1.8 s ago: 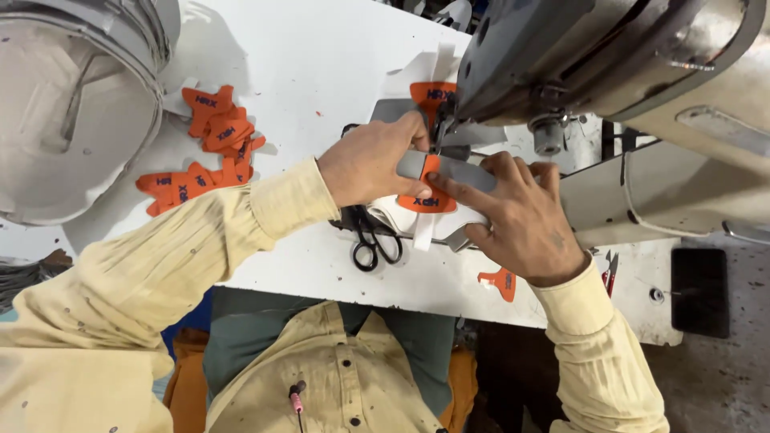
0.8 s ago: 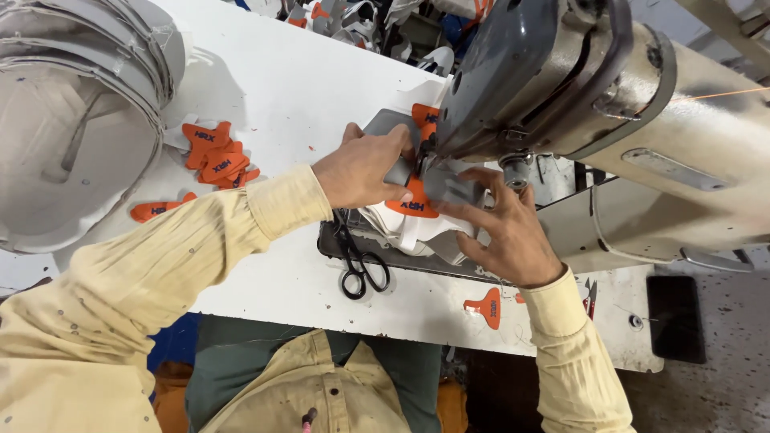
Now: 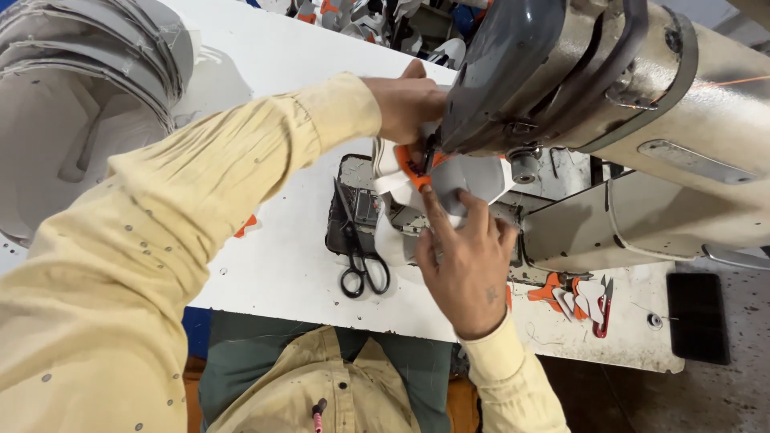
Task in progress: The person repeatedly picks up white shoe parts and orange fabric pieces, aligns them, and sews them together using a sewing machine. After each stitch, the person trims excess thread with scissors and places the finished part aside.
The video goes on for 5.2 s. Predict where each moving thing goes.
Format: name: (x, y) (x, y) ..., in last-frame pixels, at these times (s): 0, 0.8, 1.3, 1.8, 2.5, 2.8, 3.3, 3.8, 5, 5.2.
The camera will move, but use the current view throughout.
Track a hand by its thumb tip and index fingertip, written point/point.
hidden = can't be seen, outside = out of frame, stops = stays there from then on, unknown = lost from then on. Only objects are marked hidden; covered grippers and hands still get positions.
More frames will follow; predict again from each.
white and grey shoe upper with orange patch: (430, 86) (428, 78) (399, 79) (342, 147) (344, 147) (347, 157) (343, 150) hidden hidden hidden
white and grey shoe upper with orange patch: (431, 178) (412, 169) (409, 170) (407, 197) (408, 190) (404, 198) stops
black scissors: (356, 247) (356, 247) (356, 247) (356, 247) (356, 247) (331, 299) (346, 280) (345, 274) (357, 271) (357, 271)
left hand: (417, 147)/(463, 129) (400, 158)/(403, 123) (398, 159)/(391, 118) (407, 201)/(374, 178) (408, 185)/(374, 172) (356, 206)/(324, 184) (335, 179)/(324, 160) (354, 164)/(351, 158) (363, 183)/(373, 178) (369, 192)/(366, 179)
right hand: (427, 233)/(426, 187) (460, 209)/(443, 177) (460, 206)/(438, 176) (459, 161)/(448, 152) (421, 263)/(414, 252) (347, 286)/(357, 258) (355, 286)/(365, 278) (362, 278)/(369, 258) (444, 231)/(431, 200) (445, 234)/(430, 201)

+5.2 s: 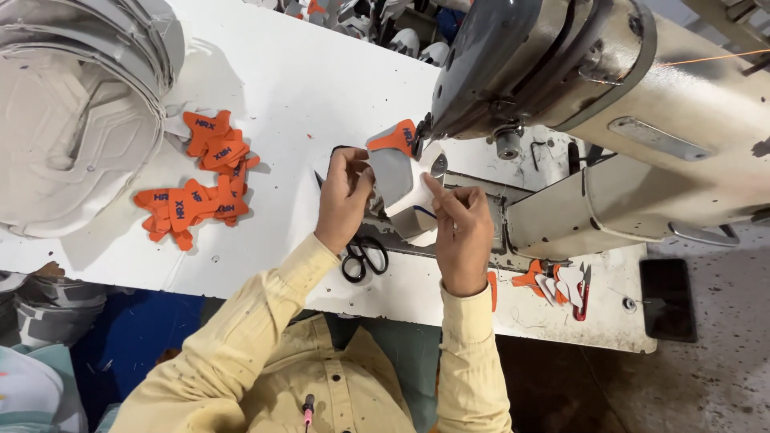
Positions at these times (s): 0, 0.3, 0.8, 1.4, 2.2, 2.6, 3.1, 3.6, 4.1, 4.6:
white and grey shoe upper with orange patch: (404, 174) (406, 177) (398, 168) (414, 177) (416, 150) (420, 141) (414, 149) stops
white and grey shoe upper: (72, 138) (72, 138) (72, 138) (72, 138) (72, 138) (72, 138) (95, 149) (121, 184) (355, 210) (371, 201)
left hand: (370, 170)/(367, 158) (375, 160)/(366, 132) (376, 196)/(385, 163) (407, 219)/(412, 185) (387, 175)/(401, 152) (391, 163)/(400, 148) (208, 192)/(170, 157) outside (389, 245)/(377, 213) (391, 233)/(361, 186)
right hand: (443, 210)/(429, 176) (442, 207)/(431, 178) (437, 198)/(424, 178) (456, 174)/(440, 159) (461, 185)/(450, 167) (609, 245)/(660, 226) (498, 297)/(495, 281) (382, 286)/(367, 275) (403, 263)/(415, 237) (416, 242)/(413, 222)

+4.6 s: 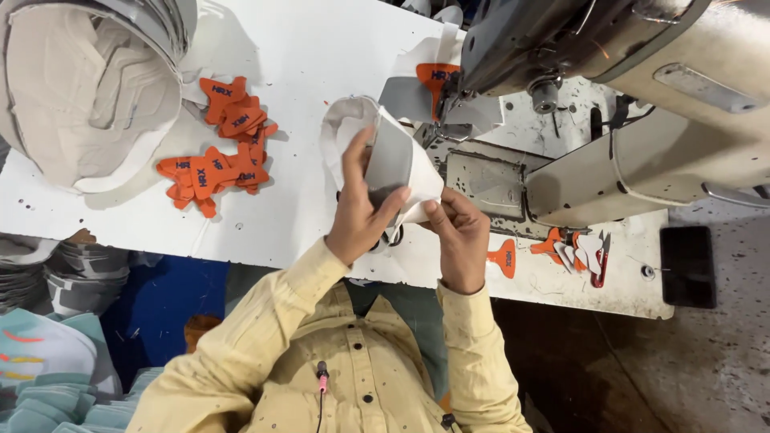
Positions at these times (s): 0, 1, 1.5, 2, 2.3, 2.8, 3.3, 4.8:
white and grey shoe upper: (385, 159) (369, 162) (358, 173) (357, 175) (364, 173) (382, 156) (378, 151) (354, 199)
orange HRX patch: (203, 177) (203, 177) (203, 177) (198, 169) (290, 194) (388, 209) (397, 193) (378, 237)
left hand: (405, 192)/(374, 143) (391, 200)/(378, 200) (386, 202)/(362, 205) (210, 175)/(191, 165) (288, 192)/(279, 164) (379, 208)/(389, 191) (395, 191)/(393, 178) (377, 237)/(368, 200)
right hand: (430, 203)/(426, 183) (430, 206)/(418, 192) (415, 210)/(419, 204) (417, 208)/(421, 205) (415, 204)/(417, 199) (421, 197)/(421, 195) (419, 196)/(419, 190) (442, 235)/(456, 204)

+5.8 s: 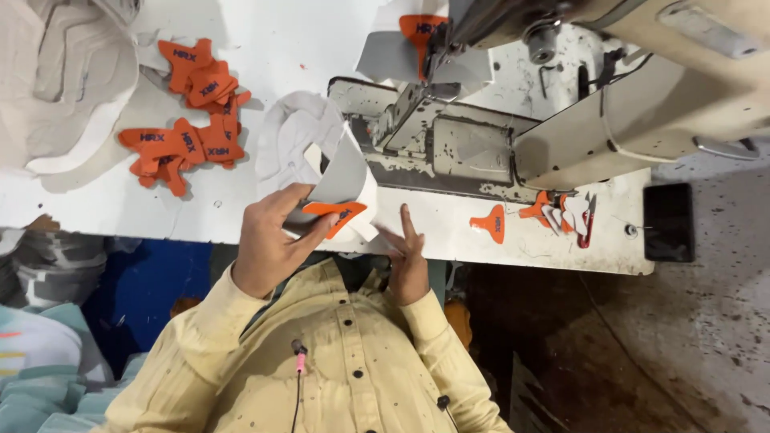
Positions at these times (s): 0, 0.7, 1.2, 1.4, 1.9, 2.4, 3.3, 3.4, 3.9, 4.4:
white and grey shoe upper: (319, 162) (326, 167) (329, 165) (341, 168) (399, 183) (337, 181) (406, 224) (403, 213) (417, 137) (424, 110)
orange HRX patch: (339, 215) (340, 223) (346, 223) (346, 219) (404, 225) (347, 229) (401, 237) (396, 225) (414, 139) (419, 112)
black scissors: hidden (489, 161) (515, 147) stops
red thread snips: (587, 223) (587, 223) (587, 223) (587, 223) (587, 223) (628, 215) (477, 143) stops
left hand: (332, 217)/(319, 189) (335, 224)/(319, 195) (338, 226)/(324, 196) (340, 221)/(328, 196) (396, 224)/(389, 199) (343, 230)/(331, 200) (396, 241)/(400, 201) (391, 231)/(393, 200) (412, 145)/(404, 90) (414, 115)/(406, 67)
right hand: (399, 243)/(425, 221) (500, 129)/(513, 100) (505, 173)/(516, 164) (474, 194)/(483, 175) (553, 238)/(558, 224) (614, 216)/(621, 218) (433, 250)/(427, 201) (446, 250)/(419, 205) (466, 173)/(428, 119) (478, 141)/(437, 87)

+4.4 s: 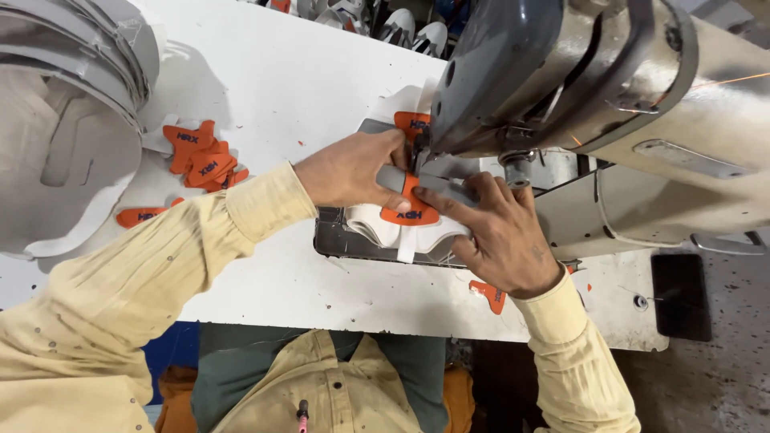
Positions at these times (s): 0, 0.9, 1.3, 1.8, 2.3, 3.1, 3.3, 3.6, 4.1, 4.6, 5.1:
white and grey shoe upper with orange patch: (411, 125) (420, 87) (417, 79) (413, 70) (386, 79) (326, 161) (326, 162) (326, 159) (323, 177) (330, 157) (331, 145)
white and grey shoe upper: (415, 207) (424, 184) (428, 175) (409, 170) (394, 171) (401, 204) (400, 204) (402, 201) (397, 210) stops
orange HRX patch: (410, 208) (412, 174) (410, 157) (402, 150) (392, 152) (395, 185) (396, 186) (395, 183) (388, 186) stops
black scissors: (508, 240) (508, 240) (508, 240) (508, 240) (506, 240) (504, 239) (504, 232) (507, 233) (513, 237) (361, 306) (355, 248)
red thread snips: (467, 244) (467, 244) (467, 244) (467, 244) (467, 244) (467, 244) (467, 244) (473, 242) (484, 242) (459, 257) (459, 257)
left hand: (406, 210)/(399, 161) (403, 170)/(413, 123) (409, 144)/(453, 117) (397, 141)/(416, 112) (384, 158)/(376, 118) (401, 202)/(378, 180) (405, 198)/(379, 180) (406, 194)/(377, 180) (329, 248)/(296, 226) (307, 180)/(294, 165) (296, 177)/(288, 161)
right hand: (469, 241)/(428, 189) (457, 228)/(436, 192) (420, 224)/(419, 183) (434, 204)/(427, 176) (461, 199)/(434, 166) (497, 279)/(511, 260) (499, 267)/(509, 249) (489, 255)/(511, 254) (507, 263)/(520, 263) (376, 341)/(359, 339) (351, 271)/(344, 274)

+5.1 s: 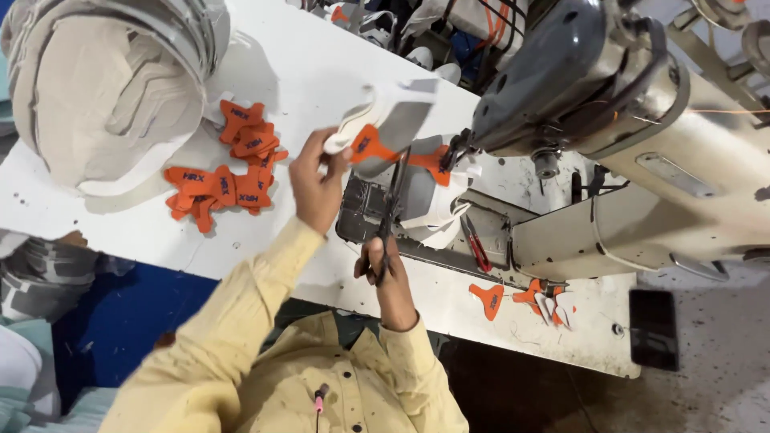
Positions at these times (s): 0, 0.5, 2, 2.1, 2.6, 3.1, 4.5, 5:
white and grey shoe upper: (433, 189) (433, 189) (433, 189) (433, 189) (428, 174) (429, 170) (435, 178) (437, 165)
orange HRX patch: (434, 162) (434, 162) (434, 162) (434, 162) (435, 154) (435, 134) (436, 168) (441, 156)
black scissors: (389, 219) (486, 261) (521, 234) stops
red thread snips: (475, 243) (475, 243) (551, 296) (552, 295) (560, 287) stops
left hand: (349, 150)/(343, 136) (362, 177)/(355, 152) (352, 246)/(350, 239) (354, 235)/(354, 230) (433, 158)/(433, 156) (434, 139)/(435, 139) (419, 213)/(425, 187) (423, 197)/(434, 169)
right hand: (378, 243)/(367, 248) (438, 282)/(438, 285) (547, 291)/(564, 304) (536, 282)/(551, 281) (425, 224)/(436, 199) (445, 207)/(448, 174) (474, 189)/(459, 171) (477, 182)/(464, 166)

